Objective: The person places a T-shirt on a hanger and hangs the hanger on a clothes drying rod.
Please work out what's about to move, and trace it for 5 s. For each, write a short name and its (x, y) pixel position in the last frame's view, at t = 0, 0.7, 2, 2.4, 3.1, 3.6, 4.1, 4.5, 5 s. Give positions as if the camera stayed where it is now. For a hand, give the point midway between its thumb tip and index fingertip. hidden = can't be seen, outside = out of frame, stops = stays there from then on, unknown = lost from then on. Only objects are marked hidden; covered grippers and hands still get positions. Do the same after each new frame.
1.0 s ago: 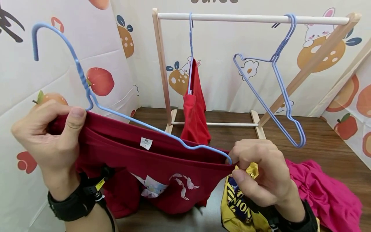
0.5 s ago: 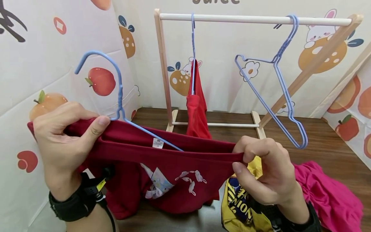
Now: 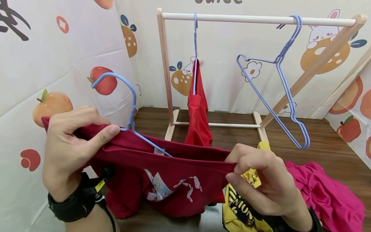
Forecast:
dark red T-shirt: (154, 173) (155, 180) (156, 190) (152, 186) (160, 125) (166, 182) (143, 176) (147, 179) (157, 160)
blue wire hanger: (132, 131) (125, 129) (146, 119) (151, 116) (172, 112) (167, 104) (142, 98) (157, 97) (165, 90)
left hand: (112, 129) (107, 124) (114, 112) (119, 107) (178, 155) (159, 139) (123, 141) (140, 137) (155, 119)
right hand: (234, 177) (207, 181) (217, 209) (205, 205) (173, 200) (169, 186) (176, 170) (182, 166) (190, 165)

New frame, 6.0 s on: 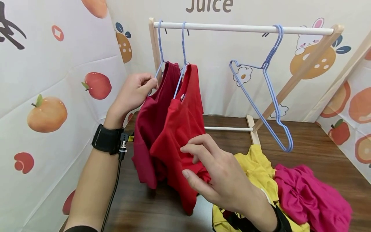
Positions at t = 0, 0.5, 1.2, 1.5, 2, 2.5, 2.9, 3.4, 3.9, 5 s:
yellow printed T-shirt: (259, 177) (259, 177) (259, 177) (259, 177) (259, 177) (259, 177) (259, 177) (249, 191) (245, 188) (248, 189)
blue wire hanger: (263, 93) (263, 93) (263, 93) (263, 93) (259, 89) (260, 89) (257, 91) (253, 90) (256, 87) (251, 83)
left hand: (155, 83) (150, 87) (188, 144) (220, 154) (256, 188) (264, 205) (255, 204) (243, 181) (231, 170) (243, 166)
right hand: (182, 163) (187, 162) (245, 131) (273, 119) (274, 120) (275, 122) (281, 118) (284, 120) stops

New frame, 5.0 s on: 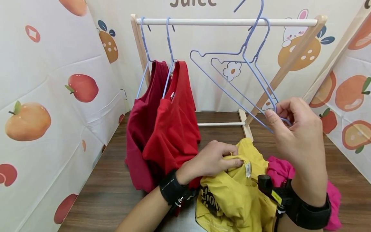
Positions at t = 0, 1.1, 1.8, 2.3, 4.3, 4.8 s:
yellow printed T-shirt: (237, 190) (224, 183) (222, 185) (216, 186) (211, 170) (212, 168)
blue wire hanger: (239, 79) (233, 78) (240, 69) (265, 77) hidden hidden
left hand: (236, 162) (203, 125) (203, 116) (194, 123) (175, 108) (174, 107)
right hand: (274, 112) (271, 116) (282, 117) (313, 124) unknown

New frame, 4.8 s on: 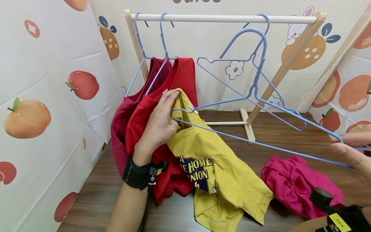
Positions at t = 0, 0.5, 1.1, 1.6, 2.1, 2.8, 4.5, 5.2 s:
yellow printed T-shirt: (214, 169) (214, 170) (215, 170) (217, 173) (217, 174) (217, 176) (213, 176) (209, 177)
blue wire hanger: hidden (238, 113) (227, 115) (218, 121) (214, 123) (209, 125) (201, 124) (201, 130)
left hand: (175, 106) (181, 106) (192, 110) (201, 118) (207, 122) (198, 125) (195, 114) (197, 117)

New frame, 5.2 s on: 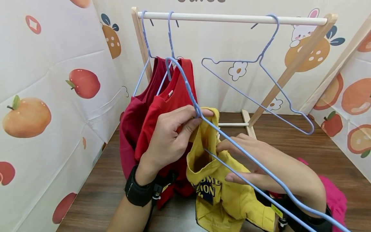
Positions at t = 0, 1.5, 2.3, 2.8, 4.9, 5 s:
yellow printed T-shirt: (219, 180) (225, 171) (234, 168) (243, 169) (246, 167) (247, 167)
blue wire hanger: (212, 132) (205, 123) (202, 113) (202, 109) (202, 105) (203, 105)
left hand: (207, 118) (196, 106) (189, 98) (189, 100) (189, 103) (191, 105)
right hand: (221, 164) (253, 147) (283, 166) unknown

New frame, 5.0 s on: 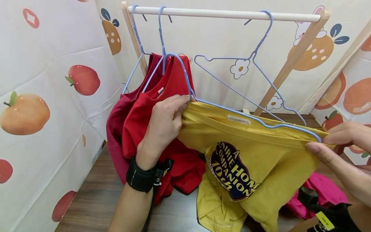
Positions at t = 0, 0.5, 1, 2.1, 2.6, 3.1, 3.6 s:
yellow printed T-shirt: (246, 166) (245, 169) (246, 171) (243, 171) (239, 173) (238, 174) (241, 170)
blue wire hanger: (203, 103) (214, 114) (220, 120) (203, 102) (210, 108) (217, 113) (227, 110)
left hand: (191, 103) (204, 112) (209, 117) (194, 100) (201, 106) (209, 110) (203, 108)
right hand: (317, 145) (309, 142) (313, 134) (300, 139) (286, 141) (276, 142) (288, 139)

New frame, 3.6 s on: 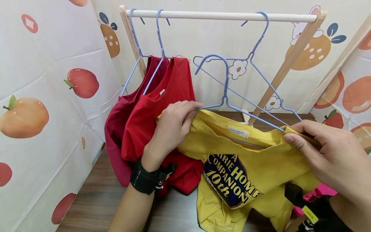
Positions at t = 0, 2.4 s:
left hand: (202, 109) (185, 92)

